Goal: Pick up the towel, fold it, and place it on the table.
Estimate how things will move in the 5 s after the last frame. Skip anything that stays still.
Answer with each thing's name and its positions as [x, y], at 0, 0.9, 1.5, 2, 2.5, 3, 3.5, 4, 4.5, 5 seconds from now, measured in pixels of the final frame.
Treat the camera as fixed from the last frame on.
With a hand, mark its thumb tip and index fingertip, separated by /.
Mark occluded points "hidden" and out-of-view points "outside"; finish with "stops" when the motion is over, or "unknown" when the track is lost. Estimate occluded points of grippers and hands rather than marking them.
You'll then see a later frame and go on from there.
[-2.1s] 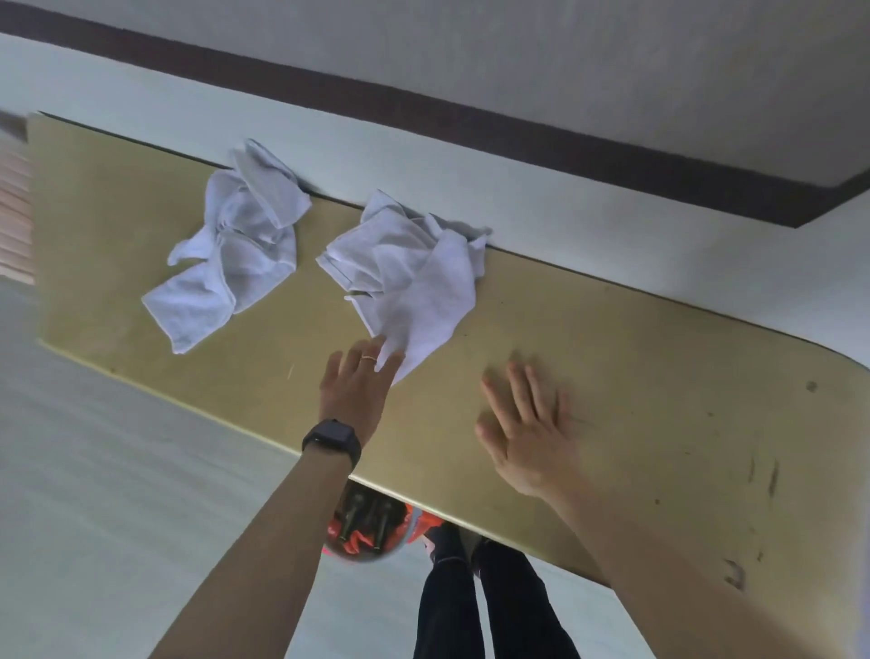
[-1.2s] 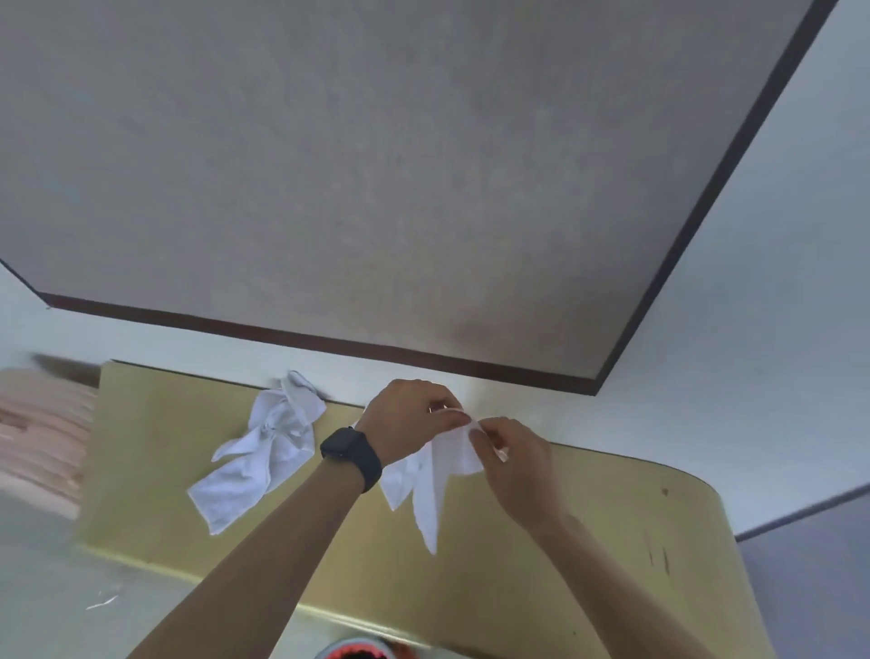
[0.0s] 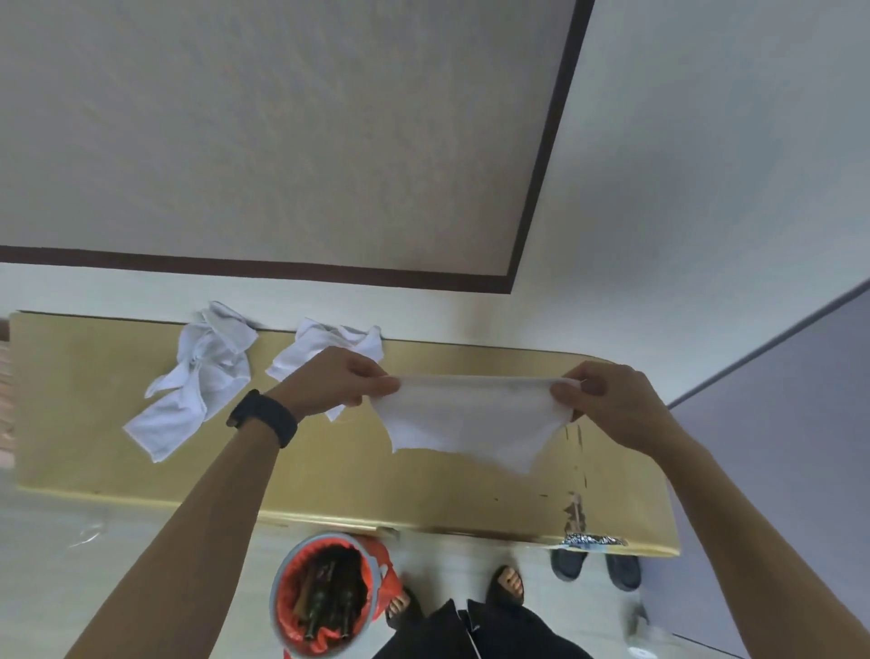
small white towel: [473, 416] [482, 418] [484, 427] [487, 435] [491, 434] [483, 428] [478, 437] [491, 471] [492, 452] [489, 445]
left hand: [396, 380]/[392, 393] [430, 410]/[429, 411] [429, 444]/[426, 442] [429, 445]/[425, 446] [477, 425]/[464, 403] [472, 394]/[465, 374] [481, 526]/[473, 498] [441, 551]/[468, 527] [476, 466]/[477, 465] [466, 408]/[466, 408]
right hand: [557, 385]/[559, 395] [538, 412]/[535, 413] [543, 437]/[545, 434] [542, 458]/[544, 446] [528, 432]/[531, 411] [512, 457]/[526, 439] [508, 533]/[510, 487] [525, 530]/[520, 531] [523, 473]/[520, 473] [513, 409]/[512, 410]

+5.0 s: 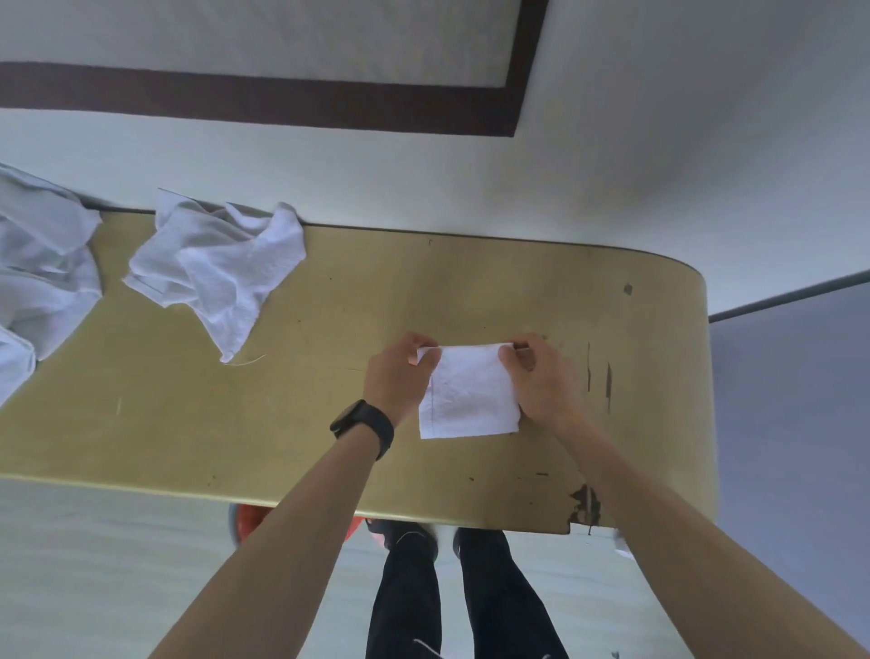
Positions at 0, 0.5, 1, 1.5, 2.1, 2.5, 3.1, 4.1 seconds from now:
small white towel: [469, 391] [471, 390] [472, 390] [477, 390] [471, 391] [474, 391] outside hidden
left hand: [432, 346]/[433, 342] [439, 347]/[432, 336] [499, 397]/[492, 349] [466, 381]/[455, 337] [451, 383]/[420, 385] [447, 388]/[438, 394] outside unknown
right hand: [507, 346]/[507, 346] [505, 347]/[521, 349] [515, 411]/[533, 400] [499, 394]/[501, 355] [494, 382]/[522, 374] [501, 384]/[507, 389] [47, 629]/[81, 622] unknown

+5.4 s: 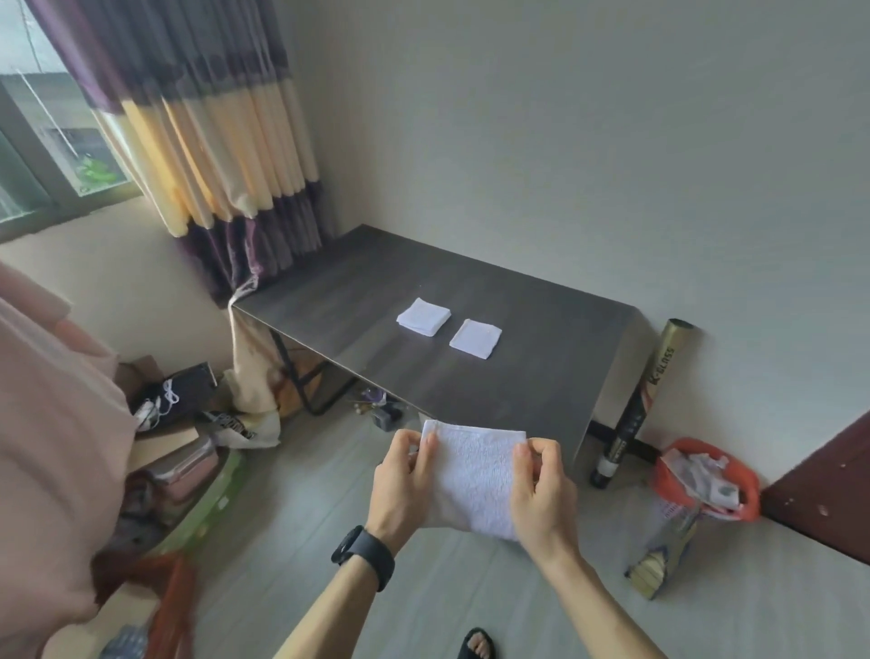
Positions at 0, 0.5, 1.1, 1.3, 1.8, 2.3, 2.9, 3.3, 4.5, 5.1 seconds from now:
small white towel: [473, 478] [461, 365] [473, 317] [476, 324] [476, 331] [475, 328] [472, 332] [472, 332] hidden hidden
left hand: [432, 430]/[428, 455] [438, 346]/[435, 362] [462, 304]/[457, 311] [464, 312]/[461, 317] [463, 319]/[462, 321] [466, 329]/[468, 316] [471, 335]/[473, 319] [492, 329]/[506, 310] unknown
right hand: [522, 449]/[521, 464] [493, 348]/[491, 356] [498, 311]/[497, 319] [501, 318]/[499, 324] [500, 327]/[500, 332] [494, 325]/[502, 326] [476, 335]/[489, 325] [517, 334]/[524, 330] unknown

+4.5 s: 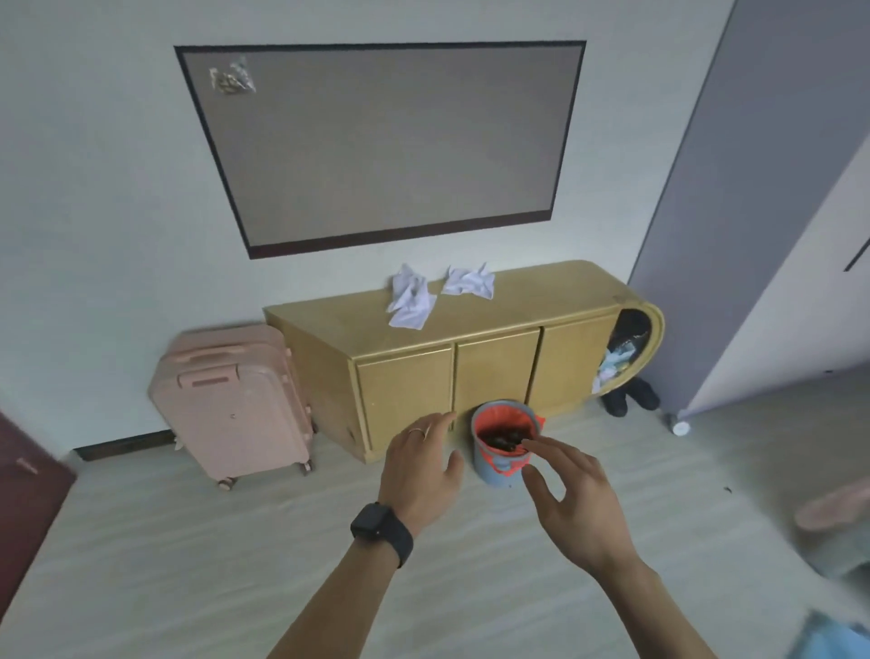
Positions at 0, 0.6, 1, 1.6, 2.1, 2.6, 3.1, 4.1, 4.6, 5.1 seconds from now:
small white towel: [470, 283] [470, 283] [470, 283] [470, 283] [470, 283] [477, 274] [495, 220] [577, 247] [569, 244] [558, 264]
left hand: [456, 448]/[454, 411] [560, 317]/[558, 302] [560, 290]/[551, 282] [533, 275]/[523, 274] [510, 288]/[494, 288] [490, 276]/[490, 275] [497, 185]/[500, 186] [557, 219]/[557, 222] [545, 217]/[543, 222] [546, 279]/[547, 273]
right hand: [526, 473]/[523, 444] [628, 322]/[627, 312] [618, 274]/[613, 268] [569, 261]/[562, 262] [534, 287]/[525, 282] [537, 289]/[527, 280] [522, 204]/[514, 202] [593, 232]/[595, 233] [594, 215]/[590, 220] [592, 258]/[590, 265]

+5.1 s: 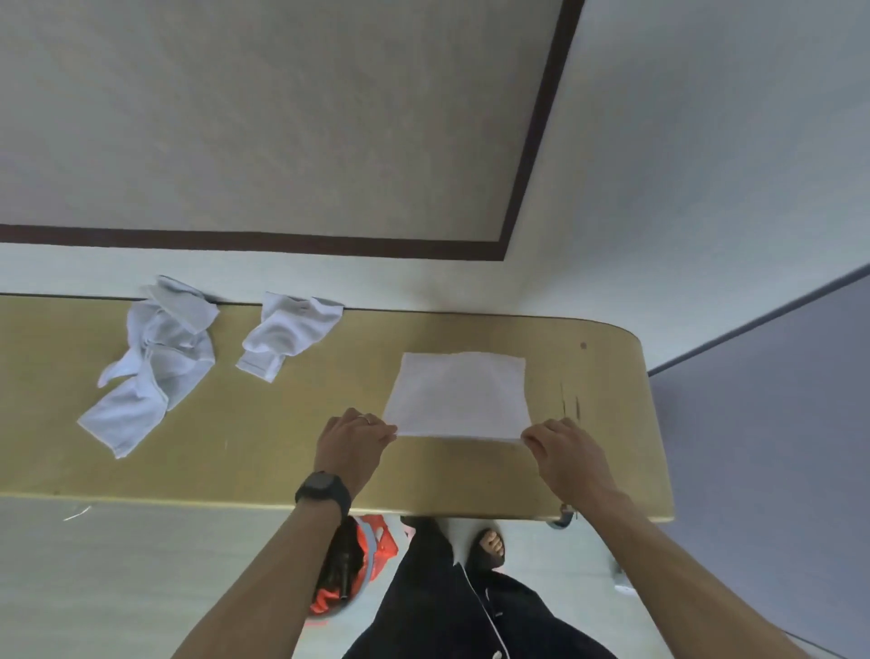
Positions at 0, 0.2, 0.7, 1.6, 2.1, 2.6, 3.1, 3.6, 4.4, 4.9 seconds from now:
small white towel: [459, 395] [455, 450] [462, 448] [465, 446] [455, 436] [451, 435] [458, 434] stops
left hand: [384, 459]/[390, 447] [378, 531]/[386, 517] [405, 414]/[409, 406] [405, 410]/[401, 411] [397, 397]/[395, 397] [389, 392]/[391, 396] [445, 400]/[446, 395] [450, 385]/[449, 392] [434, 398]/[433, 396] [449, 395]/[447, 396]
right hand: [530, 433]/[524, 437] [528, 495]/[519, 501] [529, 427]/[523, 423] [526, 421]/[525, 417] [520, 408]/[522, 413] [516, 406]/[510, 406] [497, 411]/[493, 405] [497, 394]/[494, 396] [515, 416]/[513, 415] [521, 421]/[517, 415]

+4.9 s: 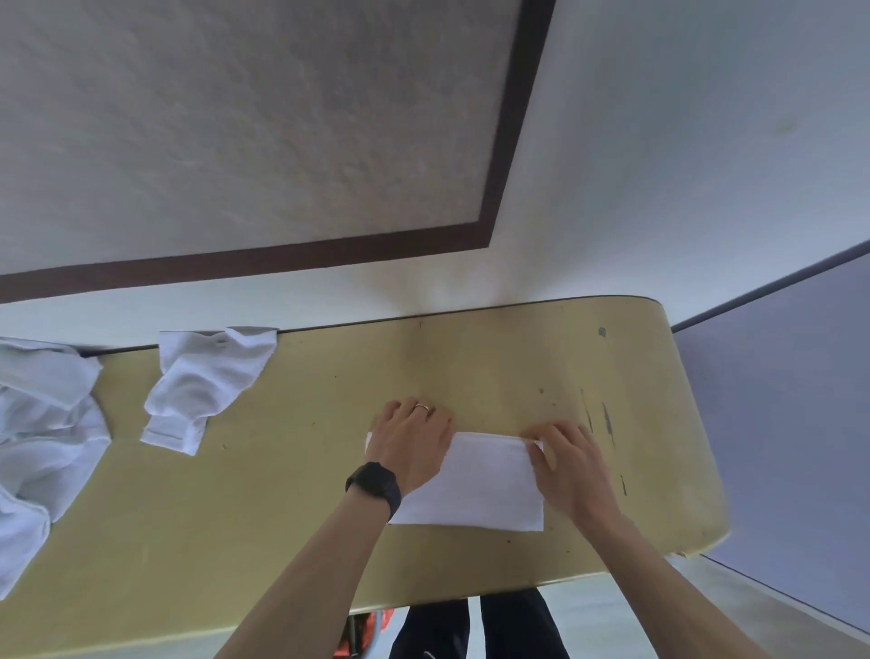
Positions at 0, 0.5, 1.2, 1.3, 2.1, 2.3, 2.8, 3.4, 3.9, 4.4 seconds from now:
small white towel: [464, 480] [464, 481] [465, 474] [459, 475] [451, 416] [452, 430] [456, 502] [445, 454] [442, 438] [441, 434]
left hand: [439, 433]/[436, 434] [474, 427]/[469, 425] [464, 432]/[460, 428] [447, 462]/[436, 452] [438, 459]/[453, 431] [448, 567]/[437, 523] [416, 613]/[440, 596] [411, 428]/[412, 421] [399, 399]/[404, 402] [395, 393]/[399, 396]
right hand: [538, 449]/[531, 441] [545, 446]/[541, 445] [539, 444]/[537, 433] [530, 458]/[527, 451] [489, 514]/[489, 475] [477, 574]/[490, 504] [516, 590]/[504, 581] [478, 422]/[471, 410] [474, 394]/[477, 403] [471, 391]/[480, 406]

